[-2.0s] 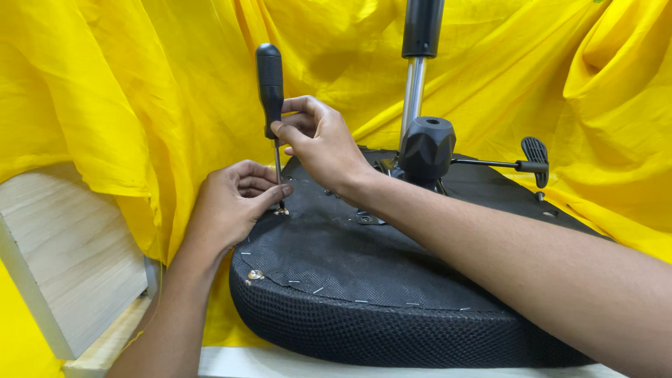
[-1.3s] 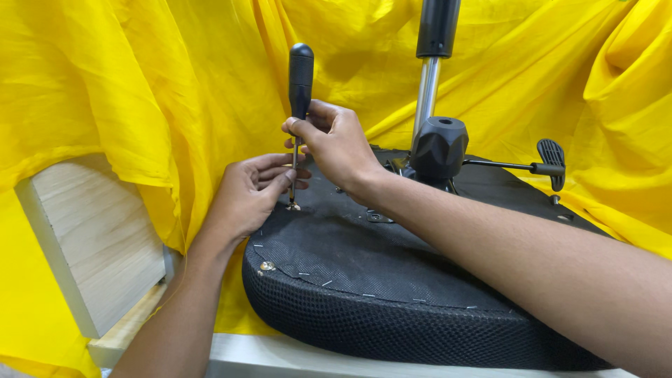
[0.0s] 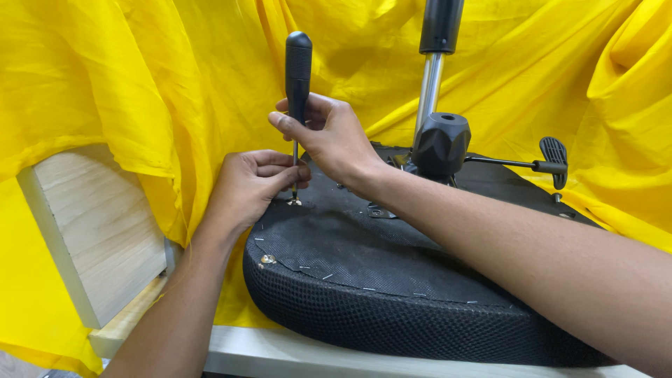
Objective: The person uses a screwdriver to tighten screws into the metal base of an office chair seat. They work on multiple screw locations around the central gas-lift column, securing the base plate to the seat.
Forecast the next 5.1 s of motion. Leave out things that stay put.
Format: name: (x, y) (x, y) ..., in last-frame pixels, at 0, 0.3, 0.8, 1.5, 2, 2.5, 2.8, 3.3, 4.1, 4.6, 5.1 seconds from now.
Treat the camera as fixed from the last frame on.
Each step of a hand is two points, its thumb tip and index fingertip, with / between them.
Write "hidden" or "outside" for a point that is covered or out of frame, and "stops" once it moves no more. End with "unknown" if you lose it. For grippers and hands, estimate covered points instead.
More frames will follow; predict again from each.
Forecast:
black-handled screwdriver: (296, 116) (286, 114) (287, 114) (292, 113) (295, 113) (292, 111) (286, 111) (292, 111) (318, 97) (294, 108) (286, 129)
small metal screw: (295, 202) (296, 201) (295, 200) (292, 199) (292, 199) (297, 199) (297, 198) (297, 198) (290, 176) hidden hidden
left hand: (300, 169)/(302, 167) (296, 158)/(303, 157) (290, 160)/(296, 154) (295, 160)/(302, 155) (293, 160)/(297, 154) (291, 159)/(299, 154) (291, 163)/(304, 155) (299, 169)/(299, 160) (286, 180)/(293, 175) (261, 173)/(257, 164) (274, 172)/(294, 170)
right hand: (275, 120)/(283, 114) (273, 119)/(287, 96) (280, 117)/(291, 95) (281, 110)/(285, 91) (284, 105)/(285, 91) (287, 107)/(288, 80) (288, 110)/(282, 95) (275, 114)/(282, 114) (315, 88)/(321, 76) (282, 100)/(301, 80) (275, 123)/(286, 101)

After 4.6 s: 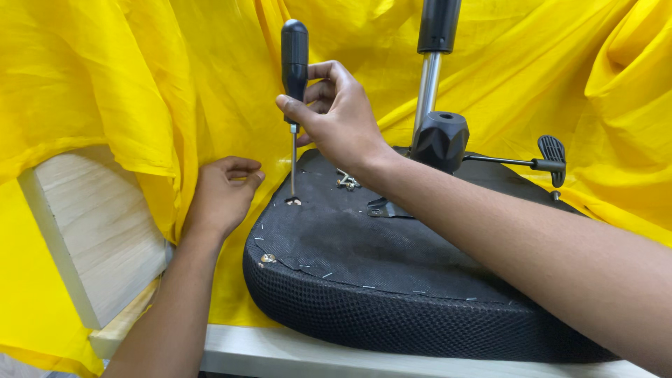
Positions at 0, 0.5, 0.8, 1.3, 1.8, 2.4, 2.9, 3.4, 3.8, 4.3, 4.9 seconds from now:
black-handled screwdriver: (294, 108) (286, 129) (299, 133) (296, 135) (292, 134) (286, 134) (284, 132) (278, 131) (294, 132) (279, 129) (280, 126)
small metal screw: (268, 258) (268, 258) (268, 258) (268, 258) (268, 258) (268, 258) (281, 252) (280, 254) (280, 254) (281, 251) (282, 249)
left hand: (261, 174)/(257, 165) (275, 172)/(294, 170) (282, 185)/(302, 180) (281, 202)/(295, 191) (282, 211)/(293, 195) (278, 213)/(291, 199) (282, 219)/(299, 209) (278, 218)/(285, 212) (299, 226)/(281, 216) (280, 198)/(284, 190) (276, 195)/(290, 191)
right hand: (282, 100)/(301, 80) (275, 122)/(286, 101) (291, 123)/(304, 98) (288, 129)/(297, 105) (286, 132)/(291, 103) (276, 137)/(291, 94) (274, 144)/(288, 135) (271, 127)/(259, 130) (274, 141)/(286, 100) (268, 137)/(256, 104) (274, 133)/(256, 111)

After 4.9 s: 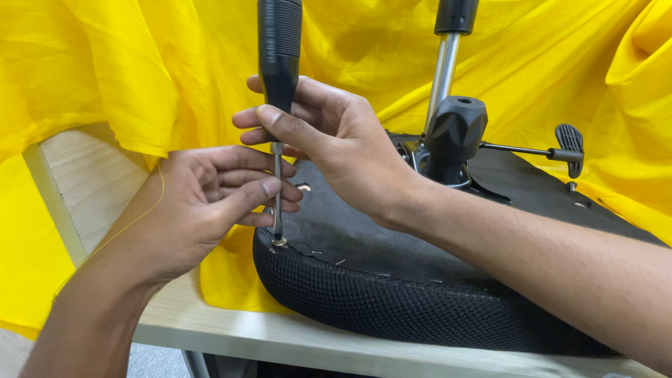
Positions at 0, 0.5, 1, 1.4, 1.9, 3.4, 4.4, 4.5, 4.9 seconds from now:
black-handled screwdriver: (278, 108) (268, 111) (274, 116) (300, 102) (305, 98) (289, 113) (284, 110) (284, 110) (271, 108)
left hand: (274, 184)/(289, 180) (277, 185)/(292, 178) (294, 201)/(268, 192) (273, 248)/(281, 240) (272, 242)/(289, 220) (278, 205)/(301, 202) (279, 194)/(300, 190) (277, 195)/(298, 191) (278, 195)/(292, 186)
right hand: (271, 115)/(252, 91) (264, 136)/(252, 103) (256, 135)/(243, 112) (277, 96)/(270, 107) (296, 76)/(275, 86) (291, 96)/(256, 94) (277, 95)/(249, 90) (277, 95)/(249, 90) (263, 111)/(257, 120)

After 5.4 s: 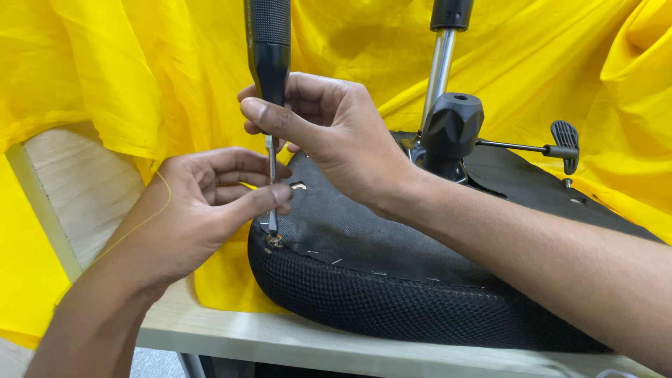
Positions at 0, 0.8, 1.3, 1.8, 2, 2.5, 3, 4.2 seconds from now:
left hand: (282, 192)/(284, 178) (270, 172)/(286, 168) (273, 173)/(295, 163) (278, 173)/(288, 162) (274, 176)/(281, 164) (274, 175)/(281, 164) (276, 185)/(282, 180) (278, 171)/(275, 166)
right hand: (255, 113)/(249, 116) (251, 114)/(247, 132) (258, 111)/(246, 123) (258, 113)/(256, 135) (259, 113)/(243, 117) (265, 113)/(252, 114) (262, 110)/(250, 102) (254, 101)/(260, 90)

